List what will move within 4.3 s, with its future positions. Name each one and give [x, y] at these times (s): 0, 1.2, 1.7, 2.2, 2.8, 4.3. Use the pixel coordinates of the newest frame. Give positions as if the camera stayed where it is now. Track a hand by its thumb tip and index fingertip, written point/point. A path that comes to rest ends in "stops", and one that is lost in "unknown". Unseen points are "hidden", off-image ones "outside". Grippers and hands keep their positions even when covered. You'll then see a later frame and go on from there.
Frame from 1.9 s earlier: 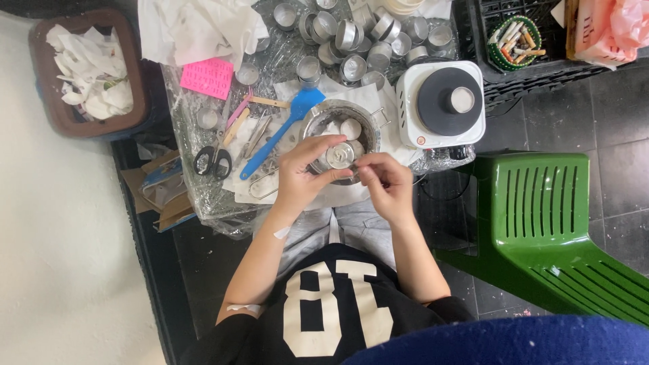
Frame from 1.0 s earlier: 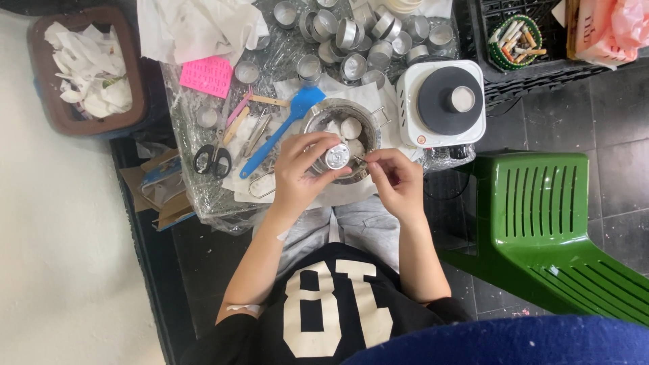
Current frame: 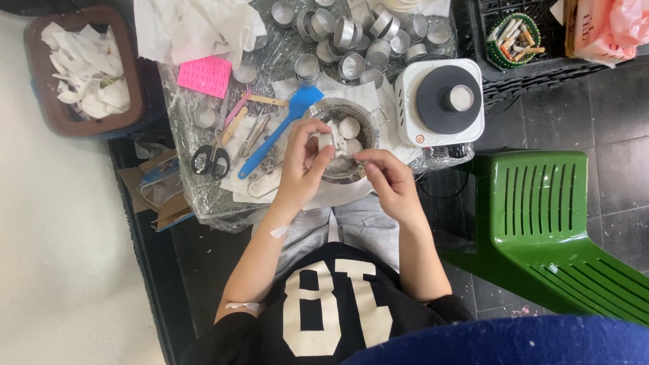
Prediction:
tealight candle in aluminium cup: [324, 142] [335, 144] [342, 152] [340, 153] [338, 152] [330, 149]
left hand: [329, 145]/[327, 130] [340, 161]/[338, 129] [337, 162]/[342, 134] [340, 169]/[343, 145] [336, 162]/[341, 148] [324, 161]/[323, 128]
right hand: [367, 167]/[358, 158] [370, 165]/[367, 156] [356, 169]/[358, 162] [352, 172]/[354, 167] [349, 174]/[351, 169] [369, 158]/[366, 130]

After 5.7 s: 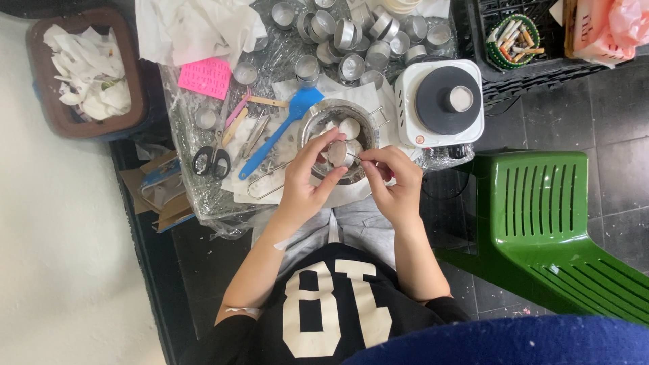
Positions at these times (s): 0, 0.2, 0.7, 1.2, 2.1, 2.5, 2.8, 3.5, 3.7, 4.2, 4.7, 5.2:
tealight candle in aluminium cup: [340, 153] [340, 153] [339, 155] [342, 160] [342, 165] [343, 165] [342, 164] [335, 156] [331, 149] [336, 156] [328, 158] [329, 157]
thin metal pin tool: [355, 156] [359, 157] [354, 167] [361, 161] [356, 162] [359, 162] [357, 161] [349, 153] [351, 152] [356, 150] [360, 154] [372, 150]
left hand: [347, 169]/[335, 129] [346, 169]/[340, 134] [345, 170]/[337, 137] [346, 175]/[340, 132] [341, 180]/[346, 145] [343, 180]/[348, 148] [344, 179]/[345, 147] [341, 168]/[336, 138] [338, 162]/[332, 132] [341, 172]/[338, 144] [331, 171]/[332, 145] [333, 170]/[333, 144]
right hand: [364, 161]/[364, 155] [368, 161]/[369, 157] [363, 173]/[363, 167] [369, 166]/[369, 160] [364, 165]/[364, 160] [367, 166]/[367, 161] [364, 165]/[363, 160] [356, 158]/[355, 153] [346, 166]/[345, 162] [364, 155]/[366, 150] [374, 156]/[364, 149] [374, 155]/[370, 147]

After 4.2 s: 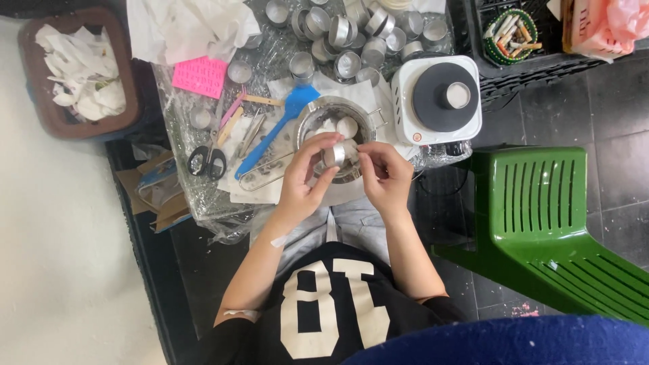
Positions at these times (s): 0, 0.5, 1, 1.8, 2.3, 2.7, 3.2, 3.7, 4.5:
tealight candle in aluminium cup: [334, 154] [325, 156] [327, 155] [325, 156] [322, 157] [323, 158] [330, 162] [334, 166] [336, 167]
thin metal pin tool: [354, 148] [359, 152] [370, 148] [358, 141] [351, 141] [354, 142] [339, 163] [341, 167] [343, 173]
left hand: [339, 170]/[336, 142] [329, 169]/[330, 143] [331, 168]/[330, 142] [329, 167]/[328, 142] [321, 167]/[321, 138] [312, 166]/[325, 138] [321, 173]/[330, 141] [324, 175]/[338, 142] [329, 173]/[345, 148]
right hand: [363, 153]/[364, 148] [372, 154]/[362, 147] [372, 153]/[368, 145] [362, 153]/[360, 135] [360, 150]/[358, 136] [362, 149]/[357, 141] [347, 171]/[347, 162] [348, 174]/[348, 167] [351, 177]/[348, 171]

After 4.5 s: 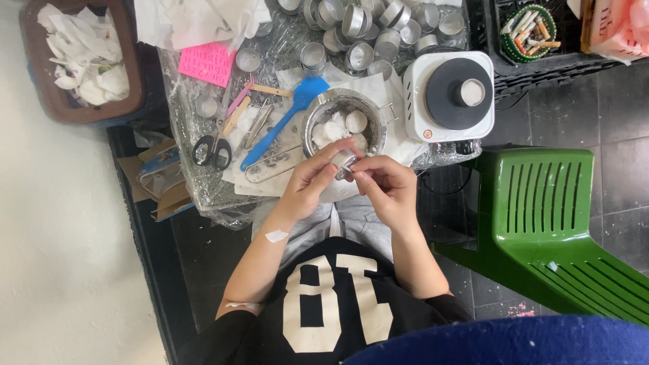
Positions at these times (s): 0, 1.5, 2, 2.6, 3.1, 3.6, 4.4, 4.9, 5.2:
thin metal pin tool: [350, 169] [354, 163] [351, 168] [362, 156] [353, 165] [358, 159] [355, 169] [360, 162] [359, 162]
left hand: [336, 169]/[353, 143] [336, 168]/[350, 141] [337, 168]/[353, 140] [344, 175]/[353, 143] [347, 174]/[351, 142] [352, 179]/[350, 143] [354, 173]/[349, 138] stops
right hand: [358, 173]/[356, 168] [360, 168]/[363, 163] [357, 172]/[357, 165] [366, 160]/[369, 155] [360, 166]/[360, 161] [365, 164]/[366, 158] [361, 170]/[362, 166] [365, 164]/[367, 160] [364, 165]/[364, 161]

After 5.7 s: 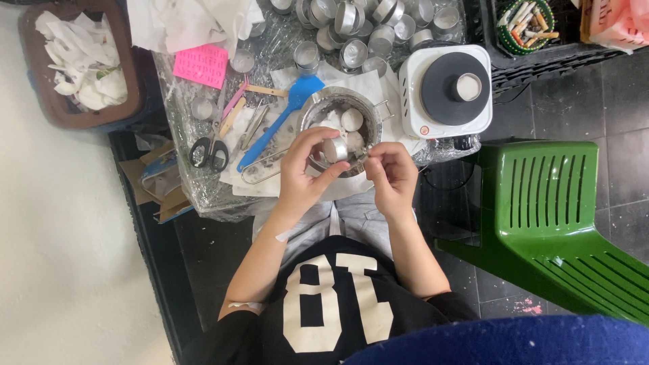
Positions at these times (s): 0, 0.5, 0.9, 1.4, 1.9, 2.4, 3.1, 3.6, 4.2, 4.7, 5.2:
tealight candle in aluminium cup: [336, 149] [321, 144] [322, 144] [334, 152] [346, 152] [348, 147] [361, 142] [340, 145] [351, 148] [360, 149] [354, 162]
thin metal pin tool: [364, 156] [367, 145] [369, 144] [352, 152] hidden hidden hidden hidden hidden hidden hidden
left hand: [350, 166]/[335, 135] [333, 157]/[320, 128] [332, 157]/[319, 126] [339, 172]/[330, 133] [344, 174]/[341, 132] [347, 166]/[343, 127] [336, 151]/[347, 129] [344, 162]/[327, 127] [343, 163]/[333, 136] [332, 153]/[340, 141] [357, 172]/[348, 154]
right hand: [370, 159]/[373, 153] [372, 154]/[372, 142] [369, 150]/[369, 140] [354, 154]/[360, 147] [350, 167]/[348, 133] [351, 160]/[357, 132] [384, 140]/[360, 152] [366, 148]/[360, 142] [346, 166]/[357, 133] [370, 160]/[365, 126] [360, 175]/[361, 137]

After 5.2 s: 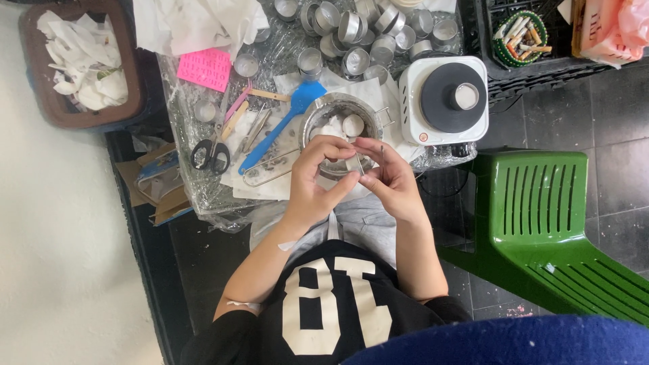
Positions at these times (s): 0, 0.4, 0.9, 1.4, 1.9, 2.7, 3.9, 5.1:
tealight candle in aluminium cup: [354, 164] [349, 164] [369, 152] [365, 160] [405, 135] [443, 102] stops
thin metal pin tool: hidden hidden hidden hidden hidden hidden [346, 130] [320, 168]
left hand: [357, 174]/[349, 157] [345, 158]/[339, 160] [355, 165]/[354, 140] [354, 159]/[350, 149] [325, 154]/[336, 150] [316, 164]/[334, 154] [335, 167]/[329, 168] [319, 154]/[315, 154]
right hand: [360, 178]/[361, 141] [355, 181]/[357, 145] [391, 157]/[363, 147] [383, 167]/[360, 153] [391, 153]/[406, 125] [446, 145]/[440, 122] [351, 128]/[346, 123] [335, 160]/[335, 134]

